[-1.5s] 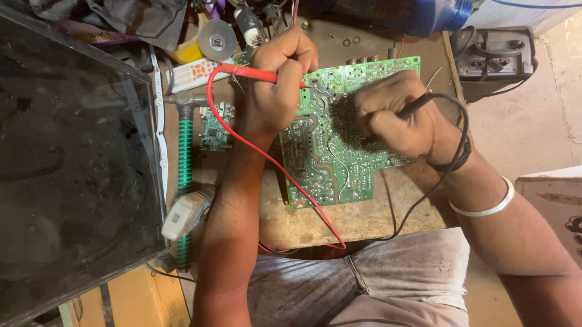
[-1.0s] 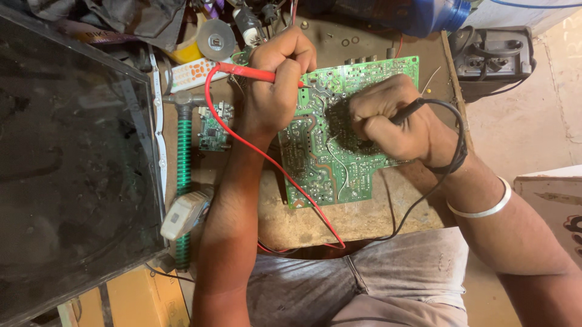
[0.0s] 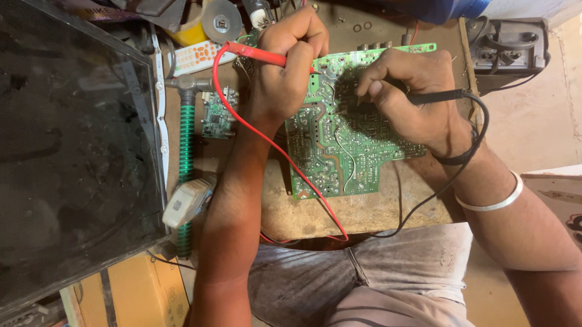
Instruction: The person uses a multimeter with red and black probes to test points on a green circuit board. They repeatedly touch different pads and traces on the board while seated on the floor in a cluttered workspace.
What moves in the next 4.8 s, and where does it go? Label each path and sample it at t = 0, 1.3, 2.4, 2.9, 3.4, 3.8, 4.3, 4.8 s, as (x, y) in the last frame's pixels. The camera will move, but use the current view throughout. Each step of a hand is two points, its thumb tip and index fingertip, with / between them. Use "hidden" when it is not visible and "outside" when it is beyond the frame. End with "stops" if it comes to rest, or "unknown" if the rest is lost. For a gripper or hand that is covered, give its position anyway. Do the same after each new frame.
black multimeter probe: (418, 98) (411, 218) (409, 217) (408, 217) (409, 218) (408, 220) (413, 217) (412, 216)
right hand: (376, 84)/(369, 92) (385, 197)/(385, 189) (379, 194)/(380, 188) (381, 194)/(382, 186) stops

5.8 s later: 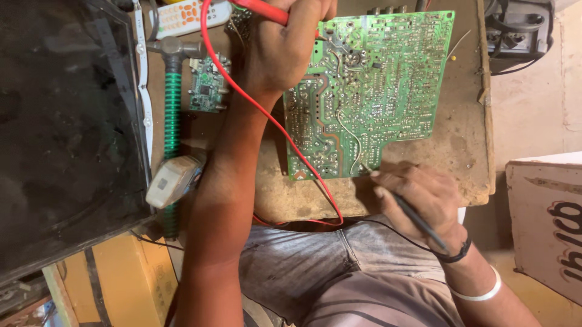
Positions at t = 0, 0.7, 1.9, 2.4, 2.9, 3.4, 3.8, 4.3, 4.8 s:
black multimeter probe: (407, 210) (407, 210) (412, 209) (406, 212) (406, 212) (404, 223) (386, 202) (392, 221) (415, 225)
piece of silver solder wire: (354, 136) (354, 136) (354, 136) (354, 136) (354, 136) (355, 146) (353, 146) (329, 164) (329, 164)
left hand: outside/(313, 24) outside/(311, 24) outside/(311, 25) outside/(315, 23) outside/(313, 24) outside/(310, 24) outside/(312, 23) outside/(296, 24) outside/(297, 23)
right hand: (381, 184)/(383, 176) (376, 184)/(377, 173) (379, 183)/(381, 179) (377, 184)/(377, 173) (377, 183)/(378, 171) (366, 201)/(361, 186) (358, 216)/(363, 179) (358, 222)/(364, 193) (387, 224)/(380, 179)

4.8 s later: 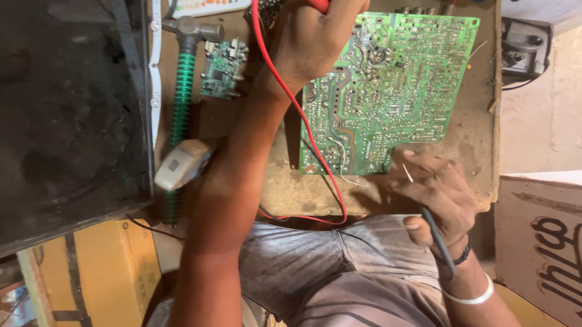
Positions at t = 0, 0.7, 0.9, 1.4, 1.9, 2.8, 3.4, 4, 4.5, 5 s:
black multimeter probe: (431, 225) (430, 195) (434, 189) (429, 194) (425, 197) (427, 197) (427, 200) (427, 201) (433, 202) (432, 201)
left hand: outside/(333, 15) outside/(344, 14) outside/(343, 15) outside/(342, 17) outside/(336, 18) outside/(341, 16) stops
right hand: (406, 222)/(396, 178) (391, 171)/(395, 164) (394, 164)/(395, 163) (390, 168)/(389, 166) (388, 171)/(391, 165) (388, 171)/(391, 163) (389, 171)/(392, 168) (393, 170)/(397, 166) (401, 166)/(396, 166) (400, 164)/(396, 162)

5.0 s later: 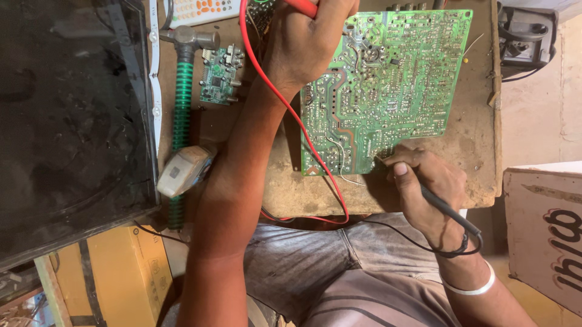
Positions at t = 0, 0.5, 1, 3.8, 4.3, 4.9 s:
black multimeter probe: (430, 197) (429, 194) (425, 193) (422, 194) (425, 196) (427, 175)
right hand: (397, 161)/(392, 159) (395, 160)/(391, 159) (386, 167)/(394, 157) (385, 165)/(390, 155) (389, 164)/(395, 159) (394, 149)/(399, 135)

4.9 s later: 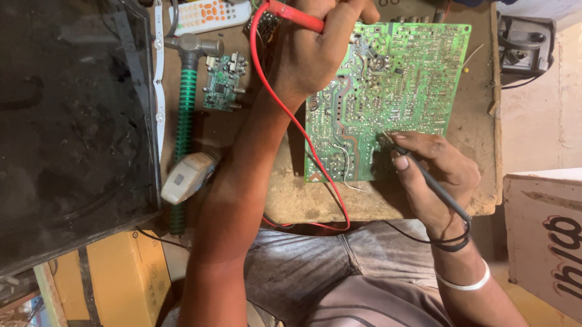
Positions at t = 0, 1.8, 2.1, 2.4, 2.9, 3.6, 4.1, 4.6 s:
black multimeter probe: (429, 180) (408, 193) (409, 194) (408, 195) (406, 194) (407, 193) (414, 187) (413, 187)
right hand: (397, 154)/(402, 141) (382, 164)/(383, 155) (379, 168)/(377, 160) (376, 168)/(376, 161) (376, 167)/(374, 160) (374, 166)/(373, 159) (377, 166)/(381, 152) (378, 168)/(381, 148)

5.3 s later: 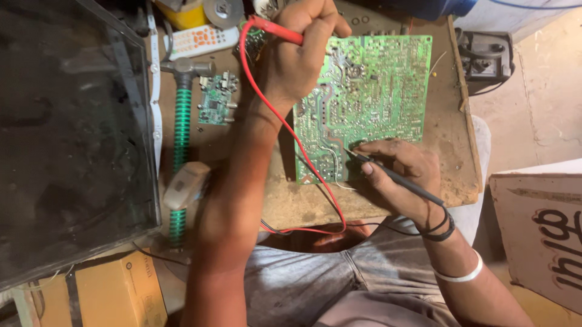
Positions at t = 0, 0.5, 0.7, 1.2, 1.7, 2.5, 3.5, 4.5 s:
black multimeter probe: (397, 178) (398, 179) (400, 179) (431, 172) (388, 171) (374, 162) (401, 163) (402, 156)
left hand: (327, 17)/(333, 34) (321, 25)/(326, 37) (321, 28)/(323, 38) (319, 25)/(322, 37) (320, 24)/(333, 32) (326, 17)/(334, 31) stops
right hand: (364, 165)/(365, 148) (363, 167)/(365, 149) (364, 167)/(365, 148) (396, 151)/(398, 139) (358, 153)/(362, 138) (346, 138)/(349, 129) (375, 136)/(376, 129) (374, 136)/(389, 121)

